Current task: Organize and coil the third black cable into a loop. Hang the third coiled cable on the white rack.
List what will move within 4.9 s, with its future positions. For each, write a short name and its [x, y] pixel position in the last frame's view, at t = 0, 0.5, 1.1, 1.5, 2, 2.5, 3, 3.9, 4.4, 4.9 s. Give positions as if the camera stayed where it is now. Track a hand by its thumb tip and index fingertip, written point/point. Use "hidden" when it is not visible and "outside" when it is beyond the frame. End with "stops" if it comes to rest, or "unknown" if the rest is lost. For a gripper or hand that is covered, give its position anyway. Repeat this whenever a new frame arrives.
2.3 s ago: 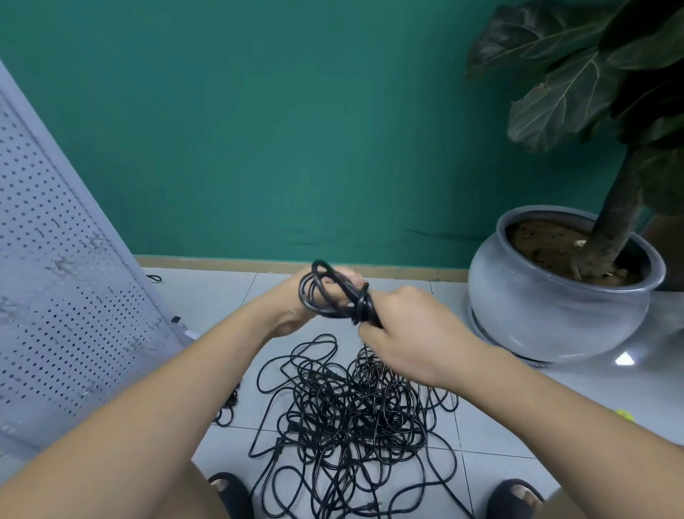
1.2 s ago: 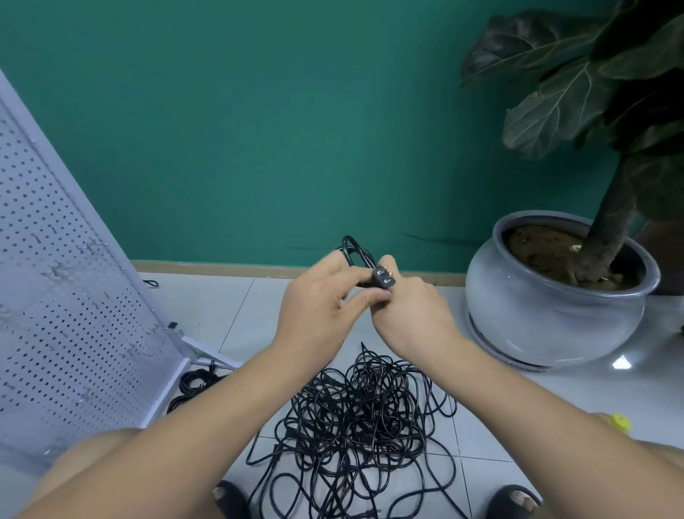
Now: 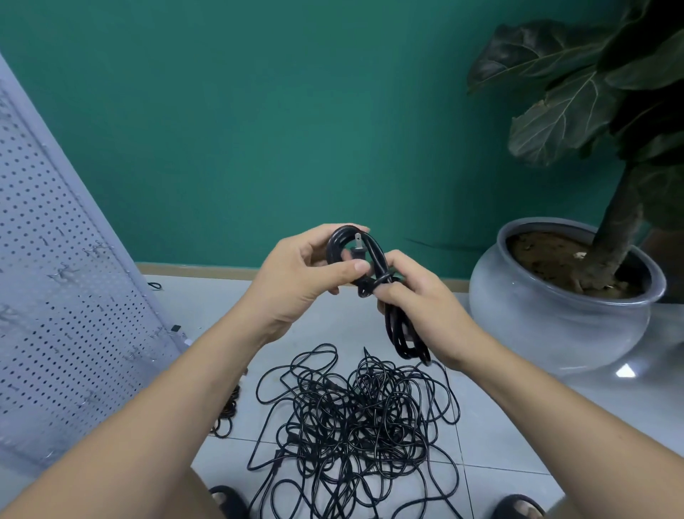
black power cable: [378, 281] [372, 284] [369, 277] [370, 281] [369, 290] [374, 287] [383, 281] [393, 280] [369, 291] [233, 303]
left hand: [363, 268]/[365, 237] [367, 267]/[355, 230] [362, 263]/[334, 207] [355, 270]/[332, 232] [359, 281]/[341, 225] [359, 260]/[332, 236] [345, 274]/[352, 237] [367, 282]/[368, 328] [357, 308]/[349, 343] [253, 306]/[256, 317]
right hand: [377, 288]/[369, 284] [375, 263]/[374, 279] [371, 256]/[374, 274] [376, 257]/[380, 279] [364, 269]/[371, 283] [375, 259]/[388, 278] [384, 259]/[390, 272] [370, 283]/[388, 277] [376, 271]/[388, 282] [249, 300]/[266, 304]

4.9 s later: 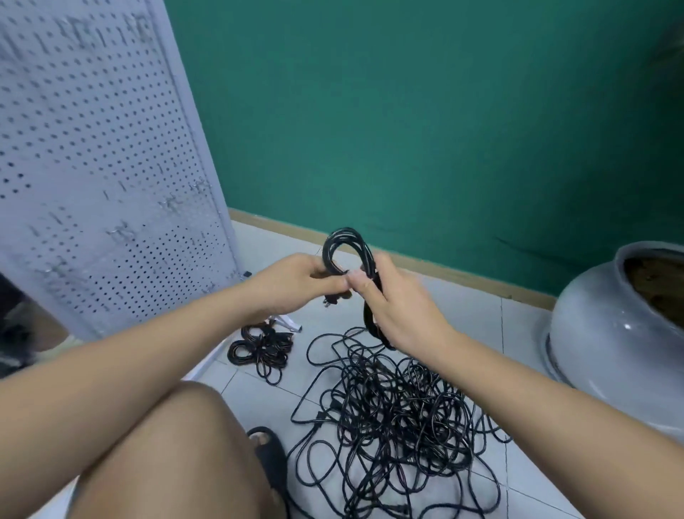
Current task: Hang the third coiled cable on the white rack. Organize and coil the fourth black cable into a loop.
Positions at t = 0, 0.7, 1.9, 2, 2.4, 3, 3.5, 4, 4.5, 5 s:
black power cable: [363, 274] [241, 352] [247, 374] [249, 371] [255, 376] stops
black power cable: hidden hidden hidden hidden [315, 412] [321, 399] [332, 338] [334, 309] [429, 272] [482, 205]
left hand: [352, 277]/[351, 288] [240, 359]/[241, 378] [231, 369]/[221, 389] [246, 369]/[237, 384] [311, 402]/[305, 404] [317, 402]/[306, 404] [337, 341]/[330, 335] [367, 280]/[363, 273] [432, 280]/[427, 276] [471, 215]/[468, 229]
right hand: [353, 271]/[363, 277] [254, 374]/[254, 354] [277, 373]/[279, 354] [294, 368]/[294, 352] [351, 374]/[347, 368] [356, 406]/[351, 403] [327, 353]/[334, 341] [362, 282]/[371, 267] [535, 177]/[551, 154] [614, 262]/[622, 253]

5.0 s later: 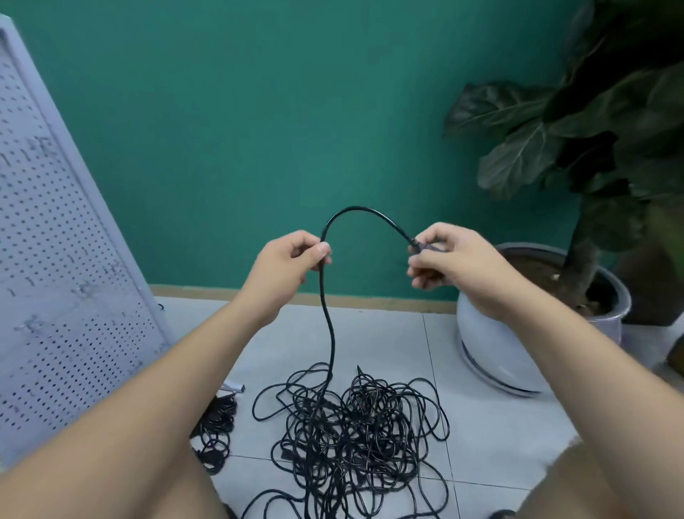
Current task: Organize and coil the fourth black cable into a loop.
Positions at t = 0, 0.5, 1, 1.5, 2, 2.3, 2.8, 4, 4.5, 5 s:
black power cable: [324, 241] [366, 260] [402, 274] [436, 272] [421, 290] [430, 296] [439, 279] [377, 307] [360, 320] [361, 309]
left hand: [322, 248]/[324, 259] [377, 218]/[383, 225] [373, 289]/[390, 314] [395, 366]/[392, 385] [389, 307]/[380, 309] [383, 313]/[366, 316] [387, 345]/[378, 361] [342, 295]/[362, 257] [337, 303]/[326, 309] [363, 249]/[337, 263]
right hand: [414, 262]/[417, 255] [356, 290]/[352, 314] [390, 263]/[390, 283] [433, 240]/[436, 261] [411, 268]/[418, 295] [425, 271]/[423, 289] [435, 245]/[442, 268] [350, 329]/[389, 330] [364, 346]/[387, 355] [328, 332]/[337, 324]

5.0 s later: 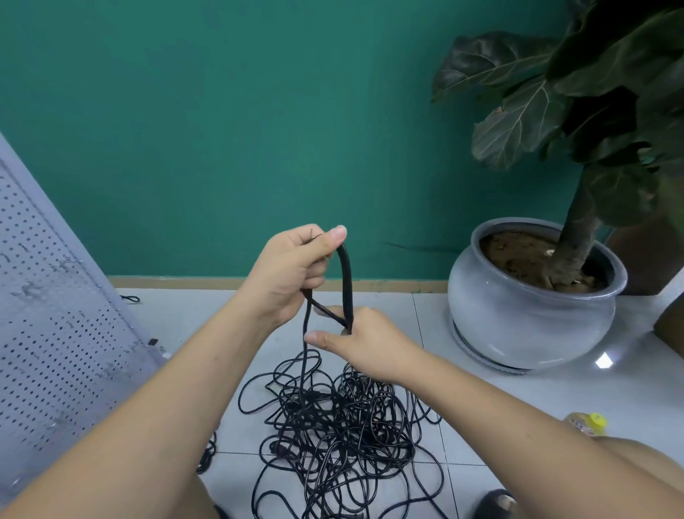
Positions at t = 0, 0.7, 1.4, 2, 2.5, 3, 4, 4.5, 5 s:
black power cable: [344, 305] [330, 283] [373, 260] [439, 232] [415, 245] [368, 276] [348, 318] [353, 322] [338, 295]
left hand: [344, 236]/[313, 254] [341, 139]/[293, 193] [324, 217]/[348, 243] [374, 339]/[377, 361] [381, 333]/[364, 357] [353, 254]/[342, 265] [320, 281]/[318, 274] [338, 252]/[341, 241] [356, 213]/[352, 202]
right hand: [308, 332]/[320, 321] [305, 292]/[318, 315] [346, 258]/[358, 299] [417, 210]/[432, 251] [395, 231]/[421, 261] [366, 244]/[366, 308] [342, 337]/[356, 357] [322, 353]/[347, 349] [314, 303]/[319, 323]

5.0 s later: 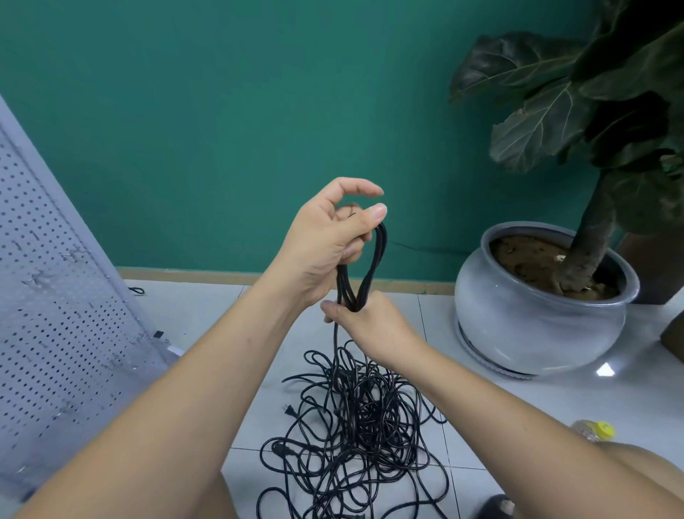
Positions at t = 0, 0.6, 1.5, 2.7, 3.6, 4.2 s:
black power cable: [355, 294] [356, 282] [438, 227] [354, 302] [376, 296] [377, 298]
left hand: [378, 212]/[374, 201] [381, 190]/[374, 181] [380, 351]/[375, 368] [337, 264]/[315, 270] [335, 273]/[327, 275] [326, 254]/[322, 264]
right hand: [328, 302]/[332, 322] [326, 281]/[334, 324] [410, 216]/[434, 252] [336, 321]/[361, 340] [370, 308]/[398, 330] [378, 309]/[401, 336]

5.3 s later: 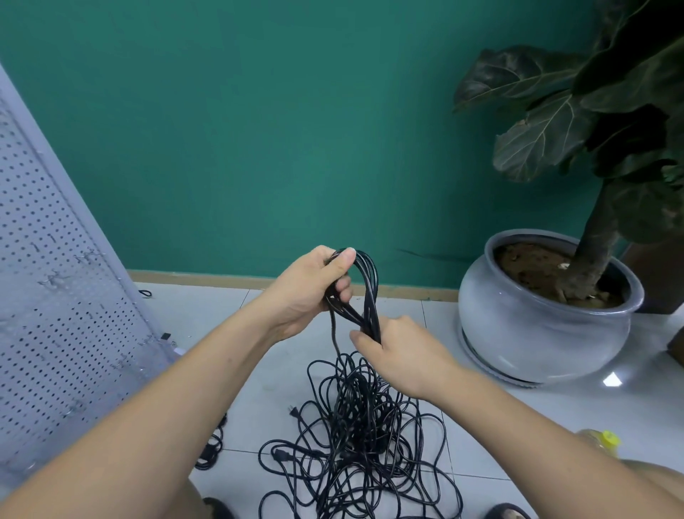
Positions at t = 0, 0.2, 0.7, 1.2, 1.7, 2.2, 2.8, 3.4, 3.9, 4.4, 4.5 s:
black power cable: [367, 316] [366, 318] [367, 316] [361, 301] [404, 251] [434, 232] [411, 246] [372, 286] [439, 253] [419, 268] [395, 281]
left hand: [350, 252]/[341, 267] [357, 257]/[343, 276] [371, 251]/[342, 266] [382, 221]/[341, 238] [374, 279]/[385, 297] [395, 365]/[388, 390] [364, 250]/[352, 283] [358, 296]/[342, 296] [313, 307]/[285, 324] [350, 241]/[304, 262] [358, 238]/[316, 261]
right hand: [354, 329]/[376, 345] [347, 340]/[356, 333] [331, 335]/[341, 315] [332, 310]/[342, 334] [372, 260]/[387, 292] [405, 237]/[423, 267] [390, 247]/[399, 271] [356, 272]/[374, 322] [415, 259]/[438, 274] [400, 265]/[418, 297] [378, 281]/[398, 312]

